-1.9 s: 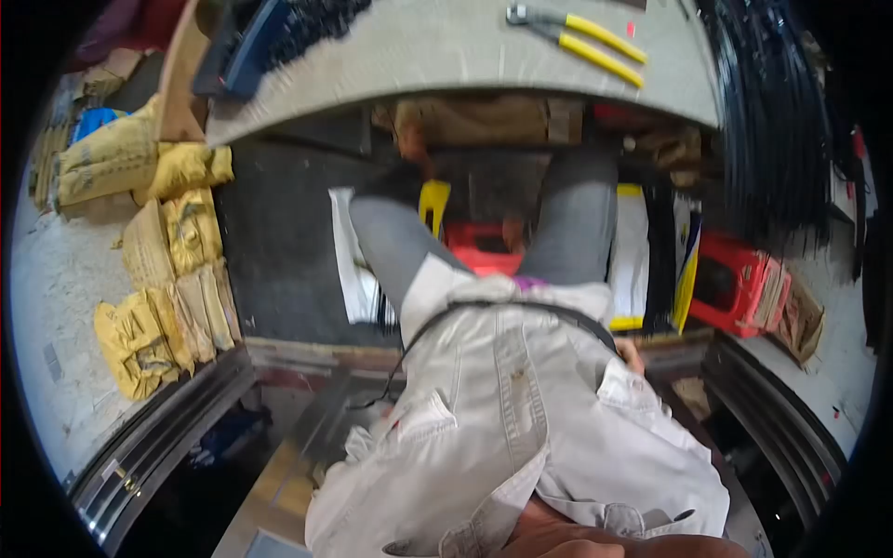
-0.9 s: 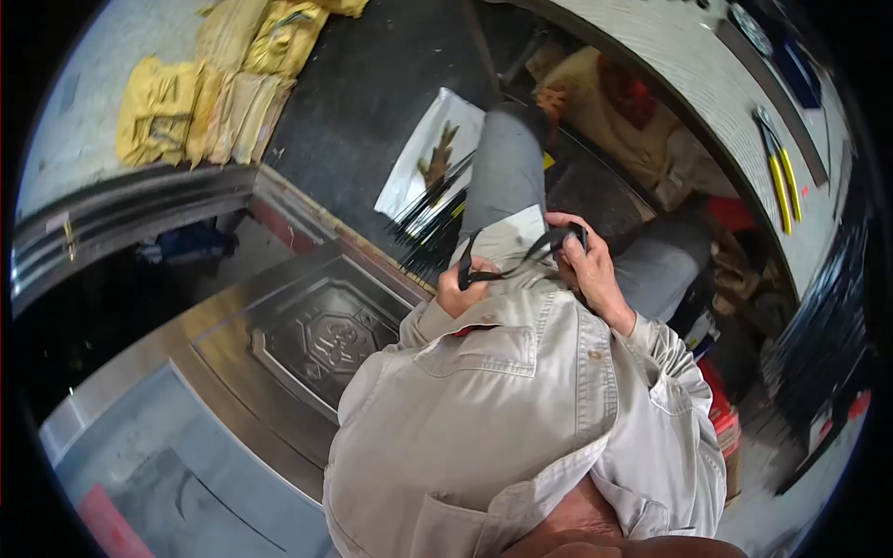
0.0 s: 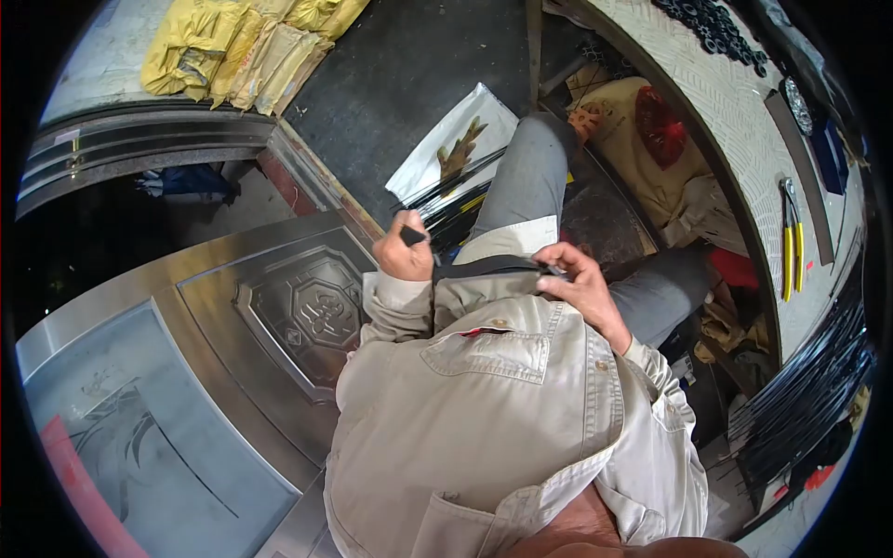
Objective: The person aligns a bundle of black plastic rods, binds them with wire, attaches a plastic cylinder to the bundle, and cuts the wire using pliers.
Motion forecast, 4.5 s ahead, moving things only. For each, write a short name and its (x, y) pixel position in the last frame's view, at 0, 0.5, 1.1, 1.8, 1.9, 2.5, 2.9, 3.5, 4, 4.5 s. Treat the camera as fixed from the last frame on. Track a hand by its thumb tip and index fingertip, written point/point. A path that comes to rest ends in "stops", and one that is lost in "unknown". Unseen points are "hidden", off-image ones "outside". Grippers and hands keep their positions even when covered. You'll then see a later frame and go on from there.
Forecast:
left hand: (416, 216)/(419, 227) (402, 208)/(399, 229) (408, 212)/(396, 222) (431, 136)/(427, 148) (416, 146)/(414, 159) (473, 276)/(481, 256) (535, 316)/(537, 304) (511, 288)/(520, 280) (509, 281)/(520, 267) (521, 283)/(513, 269)
right hand: (541, 281)/(539, 258) (496, 276)/(479, 260) (410, 270)/(409, 274) (523, 302)/(521, 300) (526, 307)/(520, 300) (571, 341)/(578, 322) (585, 307)/(592, 307) (551, 321)/(559, 318) (547, 304)/(552, 293) (558, 306)/(565, 287)

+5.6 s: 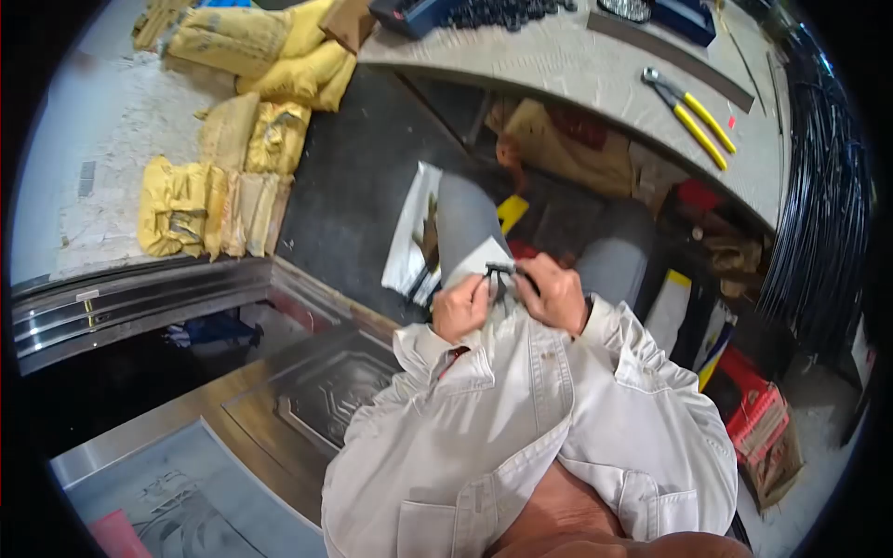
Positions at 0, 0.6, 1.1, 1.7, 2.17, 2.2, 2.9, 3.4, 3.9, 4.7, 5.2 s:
left hand: (484, 284)/(484, 281) (489, 295)/(489, 292) (564, 249)/(562, 242) (563, 252)/(560, 246) (566, 252)/(562, 246) (566, 252)/(562, 245) (617, 248)/(624, 239) (799, 268)/(820, 223) (792, 257)/(805, 226) (844, 295)/(851, 282) unknown
right hand: (519, 281)/(521, 269) (607, 318)/(600, 306) (792, 172)/(798, 176) (798, 172)/(802, 172) (788, 175)/(796, 172) (792, 174)/(801, 172) (836, 168)/(833, 171) unknown

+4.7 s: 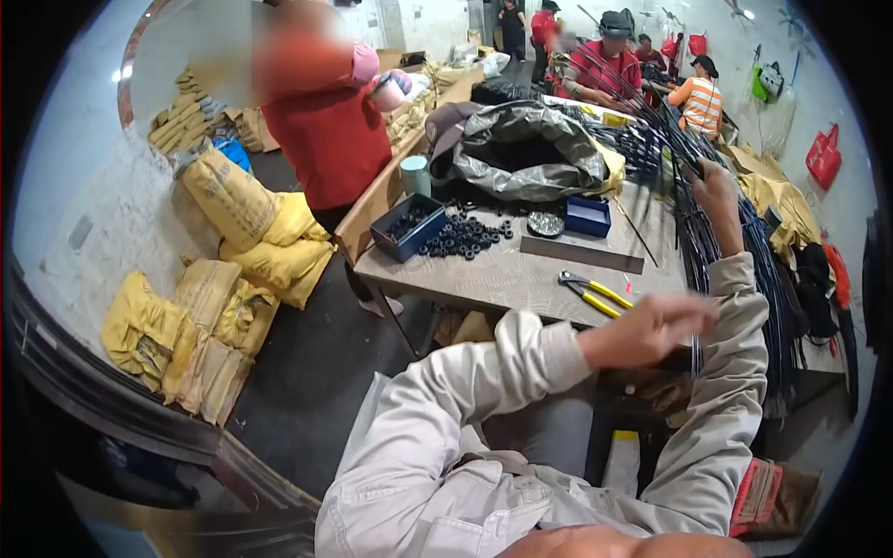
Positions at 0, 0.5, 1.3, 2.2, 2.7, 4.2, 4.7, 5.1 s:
small bundle of black rods: (684, 156) (606, 179) (600, 238) (605, 234) (585, 216) (582, 214) (587, 224) (606, 271)
single black rod: hidden hidden hidden hidden (689, 249) (662, 250) stops
left hand: (697, 328)/(704, 319) (632, 186)/(639, 200) (606, 220)/(623, 218) (618, 223)/(622, 222) (605, 227)/(609, 214) (581, 247)/(560, 197) (579, 242)/(581, 242) (573, 257)/(579, 249)
right hand: (687, 168)/(695, 170) (649, 234)/(649, 224) (601, 293)/(587, 285) (608, 275)/(598, 272) (698, 207)/(689, 210) (598, 298)/(586, 300) (597, 286)/(585, 289) (604, 326)/(593, 322)

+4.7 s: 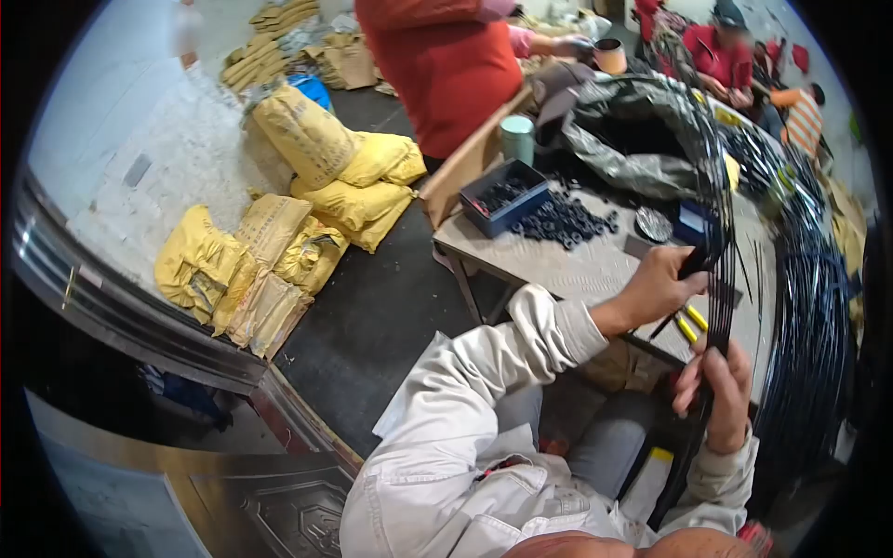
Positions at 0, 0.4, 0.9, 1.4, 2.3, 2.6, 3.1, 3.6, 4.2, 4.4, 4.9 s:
yellow-handled pliers: (688, 321) (688, 321) (688, 321) (688, 321) (708, 323) (711, 305) stops
small bundle of black rods: (720, 265) (714, 312) (655, 281) (645, 304) (659, 294) (660, 302) (668, 304) (659, 299) (661, 294) (662, 304) (668, 306)
thin metal wire: hidden hidden hidden hidden hidden hidden hidden hidden hidden (695, 216) (692, 255)
left hand: (704, 281)/(704, 280) (681, 279)/(688, 271) (618, 328)/(665, 270) (638, 364)/(664, 308) (640, 351)/(667, 312) (632, 347)/(660, 308) (640, 338)/(668, 316) (635, 326)/(664, 310) (642, 332)/(671, 301) (646, 365)/(669, 312) (650, 369)/(673, 316)
right hand: (713, 348)/(698, 345) (700, 385)/(690, 377) (623, 390)/(616, 385) (606, 374)/(605, 365) (709, 340)/(724, 322) (660, 351)/(676, 305) (633, 360)/(635, 343) (717, 231)/(715, 219) (700, 224)/(701, 226) (701, 217)/(702, 220) (703, 263)/(698, 257)

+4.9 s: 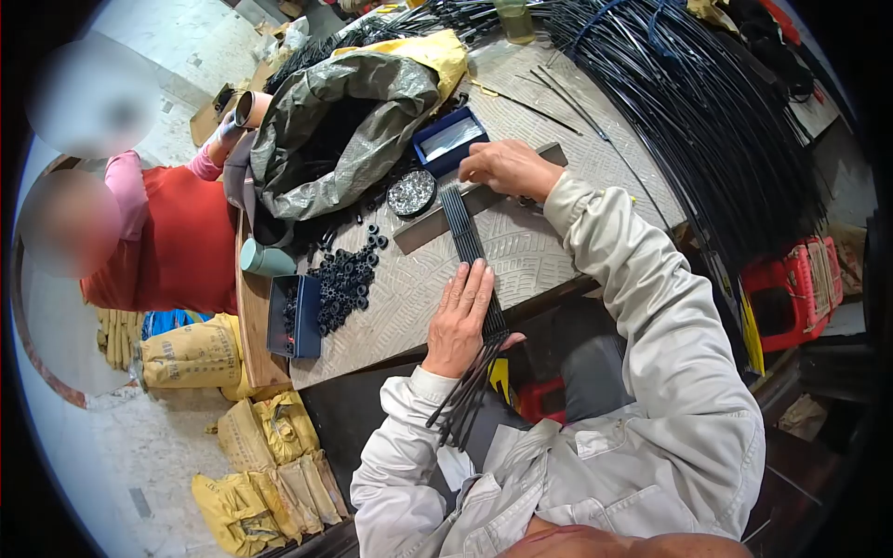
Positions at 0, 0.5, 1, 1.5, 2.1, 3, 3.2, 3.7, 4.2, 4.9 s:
left hand: (521, 334)/(489, 272) (522, 333)/(488, 272) (524, 336)/(490, 272) (524, 339)/(490, 272) (522, 338)/(488, 272) (515, 346)/(479, 278) (514, 346)/(478, 272) (530, 354)/(491, 284) stops
right hand: (477, 179)/(467, 179) (490, 179)/(478, 178) (483, 177)/(472, 176) (478, 179)/(470, 177) (481, 169)/(475, 160) (446, 125)/(445, 123) (435, 122)/(432, 118) (477, 176)/(470, 177) (485, 175)/(480, 176) (484, 177)/(474, 177)

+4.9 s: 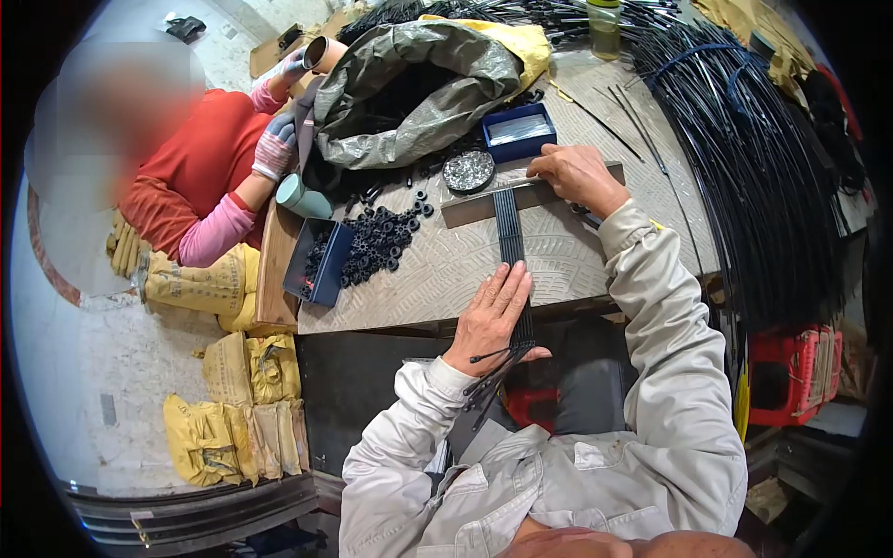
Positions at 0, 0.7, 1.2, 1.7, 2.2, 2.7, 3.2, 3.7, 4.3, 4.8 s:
small bundle of black rods: (513, 265) (512, 265) (512, 265) (511, 266) (510, 269) (514, 242) (514, 239) (499, 352) (487, 344) (473, 353)
thin metal wire: (519, 183) (512, 183) (509, 186) (505, 188) (495, 193) hidden hidden hidden hidden hidden
thin metal wire: hidden hidden hidden hidden hidden hidden hidden (539, 345) (530, 320) (517, 316)
left hand: (548, 353)/(526, 278) (547, 354)/(526, 279) (545, 354)/(526, 278) (546, 353)/(531, 281) (543, 353)/(529, 281) (525, 301)/(528, 255) (544, 321)/(530, 256) (522, 350)/(535, 299) (519, 327)/(535, 299) (506, 336)/(526, 304)
right hand: (546, 175)/(536, 173) (534, 175)/(527, 172) (531, 175)/(524, 174) (532, 176)/(524, 176) (532, 154)/(526, 147) (518, 117)/(520, 121) (542, 161)/(530, 143) (571, 364)/(554, 368) (566, 319)/(542, 323) (553, 315)/(517, 329)

